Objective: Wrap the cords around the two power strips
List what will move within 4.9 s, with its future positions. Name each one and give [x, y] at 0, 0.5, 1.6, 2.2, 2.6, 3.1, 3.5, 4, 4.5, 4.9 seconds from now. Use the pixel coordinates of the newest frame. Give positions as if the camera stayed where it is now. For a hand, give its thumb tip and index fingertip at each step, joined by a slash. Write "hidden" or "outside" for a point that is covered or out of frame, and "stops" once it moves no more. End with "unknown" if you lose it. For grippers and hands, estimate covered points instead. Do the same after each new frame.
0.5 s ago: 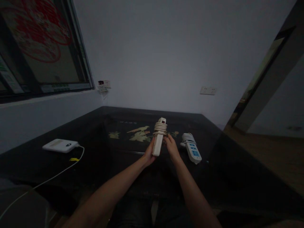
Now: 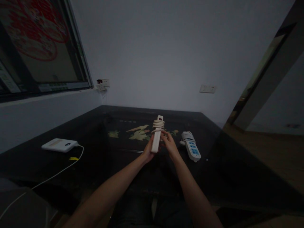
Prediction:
white power strip with cord: [157, 134] [161, 139] [153, 133] [162, 153] [154, 137] [156, 134] [163, 156] [156, 142] [149, 130] [159, 138]
left hand: [153, 135]/[160, 139] [157, 139]/[158, 144] [148, 134]/[149, 139] [156, 151]/[153, 155] [149, 136]/[149, 142] [150, 135]/[150, 138] [157, 153]/[154, 156] [152, 140]/[148, 146] [145, 131]/[145, 134] [152, 139]/[152, 142]
right hand: [162, 136]/[162, 132] [167, 135]/[165, 135] [177, 134]/[177, 135] [189, 130]/[189, 127] [184, 132]/[182, 130] [169, 138]/[170, 137] [181, 132]/[182, 132] [184, 133]/[180, 130] [169, 142]/[169, 136] [175, 136]/[178, 132]

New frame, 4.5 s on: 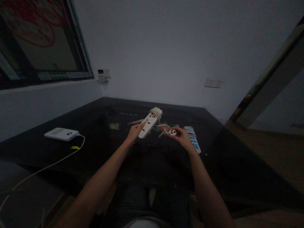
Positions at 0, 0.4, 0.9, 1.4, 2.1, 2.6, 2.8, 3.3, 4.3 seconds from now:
white power strip with cord: [150, 123] [159, 131] [159, 142] [150, 125] [158, 132] [158, 138] [156, 134] [151, 123] [157, 135]
left hand: [145, 123]/[146, 127] [153, 132]/[152, 135] [155, 140]/[151, 143] [146, 125]/[146, 130] [152, 132]/[151, 136] [154, 136]/[150, 141] [152, 132]/[150, 137] [146, 124]/[147, 127] [152, 134]/[150, 139]
right hand: [169, 136]/[169, 130] [176, 130]/[180, 126] [187, 125]/[189, 123] [174, 132]/[173, 128] [179, 128]/[184, 127] [187, 126]/[188, 124] [181, 128]/[180, 125] [173, 132]/[173, 128] [187, 126]/[190, 122]

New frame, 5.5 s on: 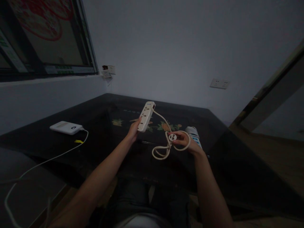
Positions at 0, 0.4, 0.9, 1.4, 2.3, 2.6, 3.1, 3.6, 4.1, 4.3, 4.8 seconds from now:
white power strip with cord: [146, 117] [142, 115] [142, 115] [142, 115] [144, 115] [145, 114] [143, 113] [143, 116] [143, 123] [143, 127] [144, 129]
right hand: [172, 143]/[169, 134] [175, 142]/[172, 134] [173, 143]/[168, 141] [181, 131]/[178, 129] [168, 150]/[167, 146] [170, 148]/[171, 141] [177, 138]/[179, 131] [176, 140]/[177, 132] [179, 131]/[179, 129] stops

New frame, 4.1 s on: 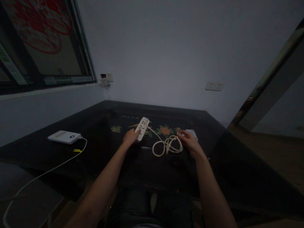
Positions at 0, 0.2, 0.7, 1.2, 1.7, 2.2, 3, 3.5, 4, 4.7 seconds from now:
white power strip with cord: [142, 129] [142, 132] [143, 134] [144, 134] [143, 134] [144, 131] [157, 136] [159, 146] [162, 147] [149, 125]
left hand: [140, 130]/[137, 134] [141, 132]/[137, 135] [142, 134]/[137, 137] [144, 135]/[138, 138] [143, 135]/[138, 138] [143, 132]/[138, 134] [151, 137]/[153, 139] [154, 147]/[152, 149] [157, 148]/[156, 147] [146, 128]/[146, 129]
right hand: [177, 135]/[178, 133] [177, 135]/[178, 133] [176, 135]/[177, 132] [175, 137]/[176, 134] [175, 136]/[178, 139] [174, 132]/[175, 134] [184, 130]/[179, 133] [181, 138]/[175, 140] [181, 151]/[171, 154] [173, 136]/[171, 136]

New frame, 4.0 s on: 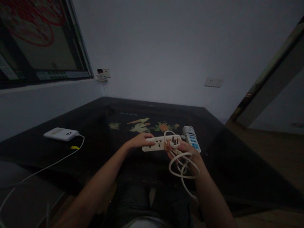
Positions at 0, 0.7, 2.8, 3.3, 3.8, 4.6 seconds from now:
white power strip with cord: [161, 143] [147, 122] [143, 120] [136, 116] [146, 118] [148, 154]
left hand: [155, 144]/[155, 143] [145, 124]/[145, 126] [137, 121]/[142, 122] [130, 119]/[134, 120] [139, 121]/[143, 122] [131, 162]/[142, 158]
right hand: [179, 147]/[170, 150] [171, 132]/[169, 132] [264, 152]/[258, 145] unknown

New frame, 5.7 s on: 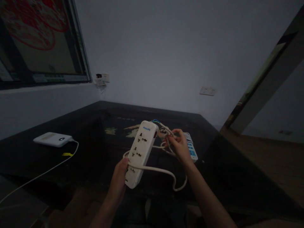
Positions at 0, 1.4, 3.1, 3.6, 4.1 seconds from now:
white power strip with cord: [141, 153] [140, 156] [114, 142] [122, 140] [130, 137]
left hand: [131, 155]/[135, 154] [119, 169]/[137, 160] [111, 151]/[105, 149] [120, 149]/[114, 148] [126, 145]/[122, 142]
right hand: [169, 135]/[173, 134] [212, 127]/[213, 129] unknown

